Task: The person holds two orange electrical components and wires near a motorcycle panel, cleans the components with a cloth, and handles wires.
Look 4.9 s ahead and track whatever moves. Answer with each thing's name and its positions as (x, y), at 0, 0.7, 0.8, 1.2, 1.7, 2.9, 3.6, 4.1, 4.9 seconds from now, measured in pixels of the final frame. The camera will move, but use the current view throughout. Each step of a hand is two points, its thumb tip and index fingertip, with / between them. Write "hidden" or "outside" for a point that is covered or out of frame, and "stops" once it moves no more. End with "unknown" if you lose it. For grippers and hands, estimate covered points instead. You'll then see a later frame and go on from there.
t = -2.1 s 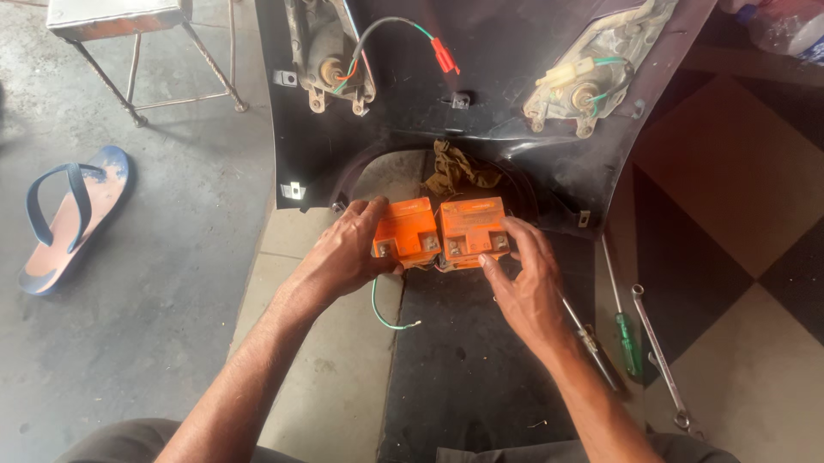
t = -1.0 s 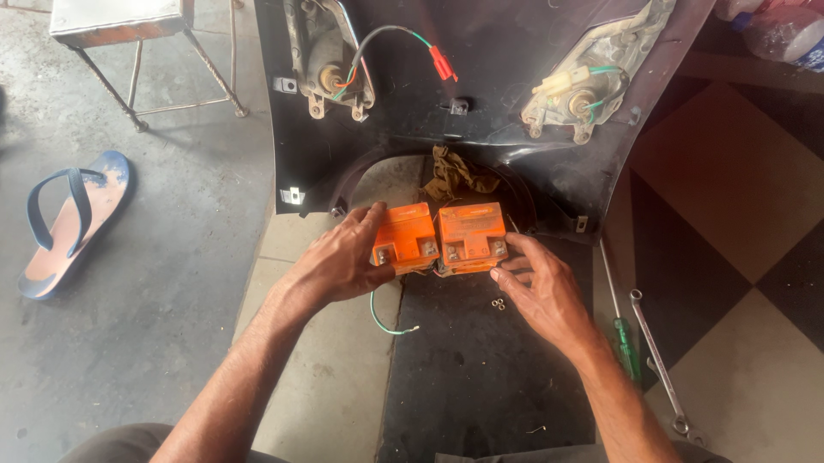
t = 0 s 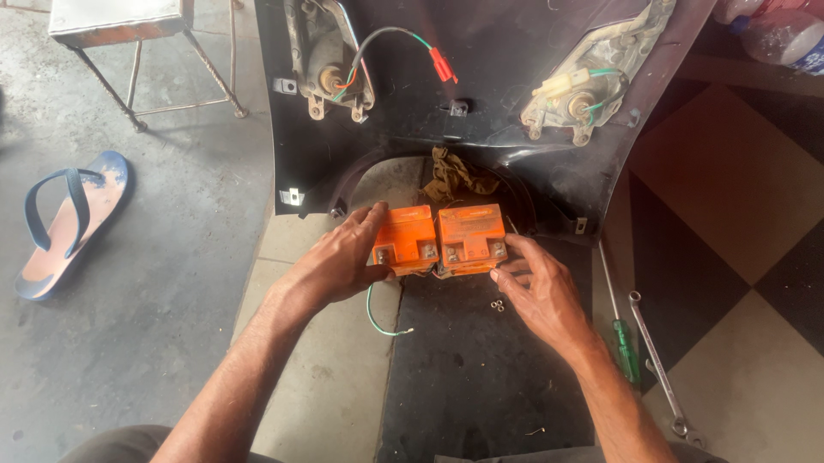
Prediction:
left hand: (389, 274)/(381, 199) (394, 270)/(378, 200) (395, 270)/(377, 201) (387, 271)/(380, 195) (383, 274)/(382, 195) (396, 273)/(380, 200) (377, 274)/(378, 197) (378, 290)/(379, 197) (386, 273)/(378, 197)

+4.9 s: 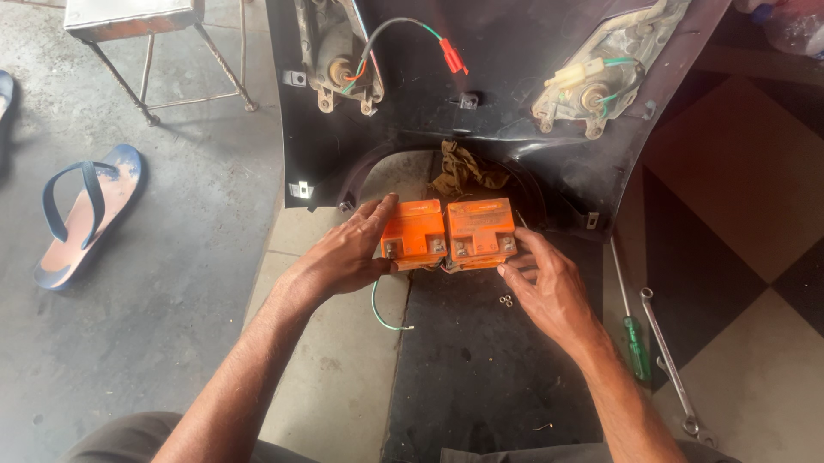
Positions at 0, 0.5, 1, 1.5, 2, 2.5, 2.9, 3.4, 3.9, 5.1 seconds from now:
right hand: (501, 268)/(512, 229) (501, 269)/(511, 230) (501, 267)/(512, 229) (566, 257)/(574, 233) (632, 311)/(637, 305) (588, 303)/(592, 295) (545, 305)/(548, 293) (554, 289)/(559, 278) (543, 283)/(547, 270) (498, 299)/(481, 245)

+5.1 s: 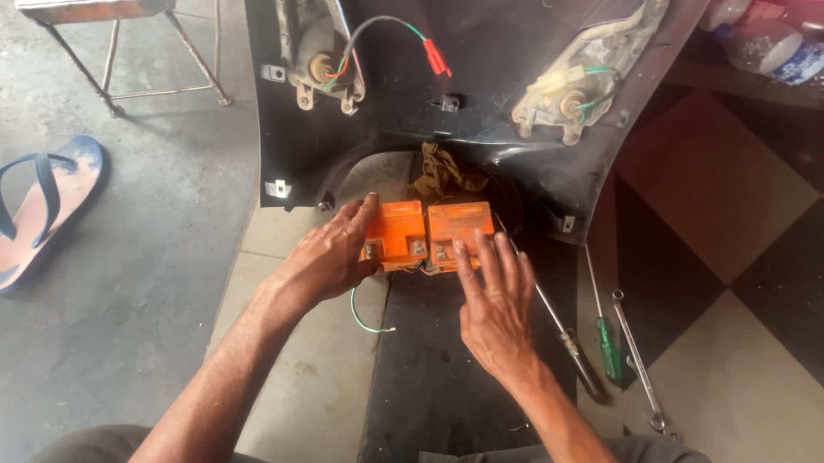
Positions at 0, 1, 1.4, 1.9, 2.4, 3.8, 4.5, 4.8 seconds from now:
orange battery: (461, 234) (461, 236) (460, 235) (458, 235) (459, 232) (457, 235) (452, 250) (447, 244)
left hand: (378, 268)/(371, 191) (384, 268)/(366, 193) (385, 265)/(367, 197) (383, 273)/(372, 216) (369, 263)/(370, 211) (384, 283)/(377, 223) (377, 280)/(371, 221) (379, 277)/(369, 208)
right hand: (476, 297)/(461, 245) (486, 275)/(499, 247) (479, 275)/(496, 246) (481, 274)/(495, 242) (460, 290)/(463, 279) (462, 274)/(481, 207) (457, 281)/(452, 216) (448, 270)/(448, 204)

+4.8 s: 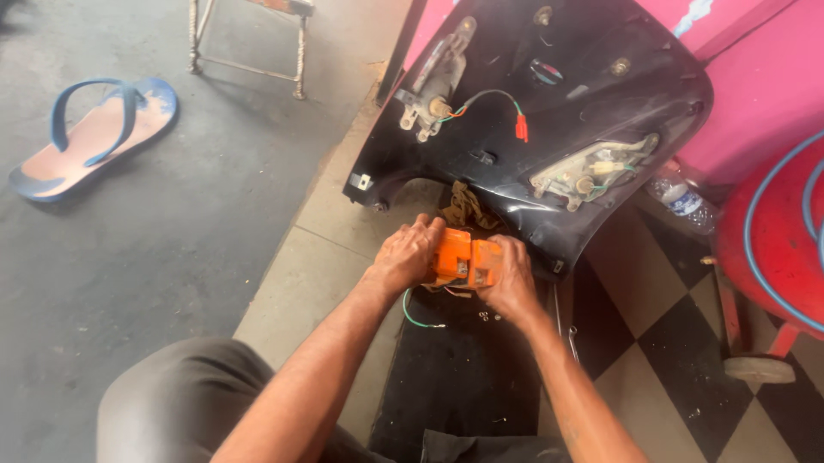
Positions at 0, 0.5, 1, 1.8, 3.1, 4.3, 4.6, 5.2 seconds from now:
orange battery: (448, 256) (445, 256) (446, 258) (438, 247) (460, 238) (469, 241) stops
orange battery: (487, 264) (489, 256) (485, 261) (513, 259) stops
green wire: hidden hidden hidden hidden (500, 365) (489, 354) (483, 339) (497, 339)
left hand: (431, 278)/(439, 224) (428, 274)/(437, 221) (429, 275)/(441, 222) (409, 262)/(427, 217) (437, 259)/(457, 195) (507, 294)/(504, 302) (499, 285)/(494, 291) (474, 255)/(475, 260)
right hand: (477, 284)/(494, 235) (488, 288)/(498, 228) (479, 290)/(490, 231) (450, 272)/(457, 256) (498, 332)/(494, 330) (499, 321)/(486, 319) (494, 321)/(480, 313) (501, 322)/(494, 309)

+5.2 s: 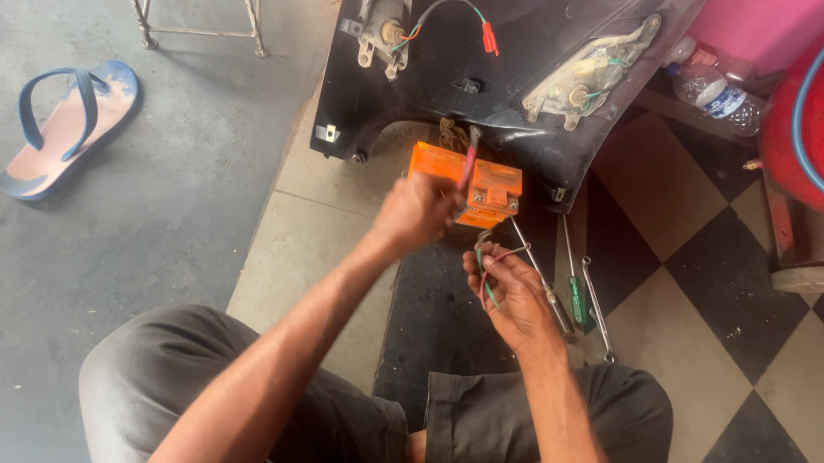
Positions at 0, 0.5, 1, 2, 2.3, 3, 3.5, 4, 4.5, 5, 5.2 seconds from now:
orange battery: (435, 168) (435, 168) (435, 168) (435, 168) (435, 168) (435, 168) (435, 168) (449, 183) (477, 188) (478, 177) (487, 173)
red wires with ring terminals: (488, 266) (507, 262) (527, 271) (523, 273) (522, 275) (529, 257) stops
green wire: (484, 277) (484, 293) (453, 258) (384, 181) (380, 196) (373, 224) (374, 238) (390, 248) (384, 240) (398, 248) (401, 246)
left hand: (451, 193)/(454, 199) (484, 267)/(472, 272) (486, 253)/(475, 264) (384, 155)/(377, 151) (343, 173)/(331, 175) (387, 175)/(378, 179) (400, 198)/(402, 198) (422, 220)/(421, 225) (412, 189)/(412, 185) (423, 195)/(430, 198) (430, 202)/(432, 202)
right hand: (486, 259)/(479, 247) (505, 251)/(496, 254) (542, 254)/(528, 255) (515, 267)/(530, 261) (519, 271)/(531, 263) (496, 278)/(506, 265) (485, 286)/(493, 273) (481, 287)/(489, 272) (488, 283)/(495, 271) (463, 272)/(464, 260) (451, 256)/(448, 248)

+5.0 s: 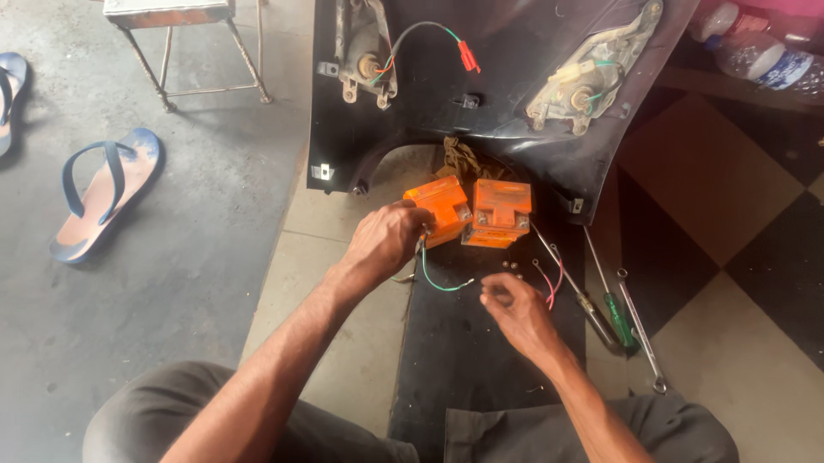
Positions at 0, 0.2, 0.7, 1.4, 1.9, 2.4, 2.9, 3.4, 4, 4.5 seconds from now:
orange battery: (439, 211) (444, 210) (451, 205) (445, 205) (443, 204) (443, 205) (447, 204) (456, 209) (450, 206) (446, 205)
right hand: (484, 297)/(485, 282) (466, 280)/(466, 271) (471, 260)/(456, 267) (467, 267)/(463, 262) (461, 269)/(459, 263) (458, 270)/(457, 264) (460, 273)/(459, 265) (467, 276)/(466, 268) (461, 275)/(461, 266) (458, 274)/(458, 267)

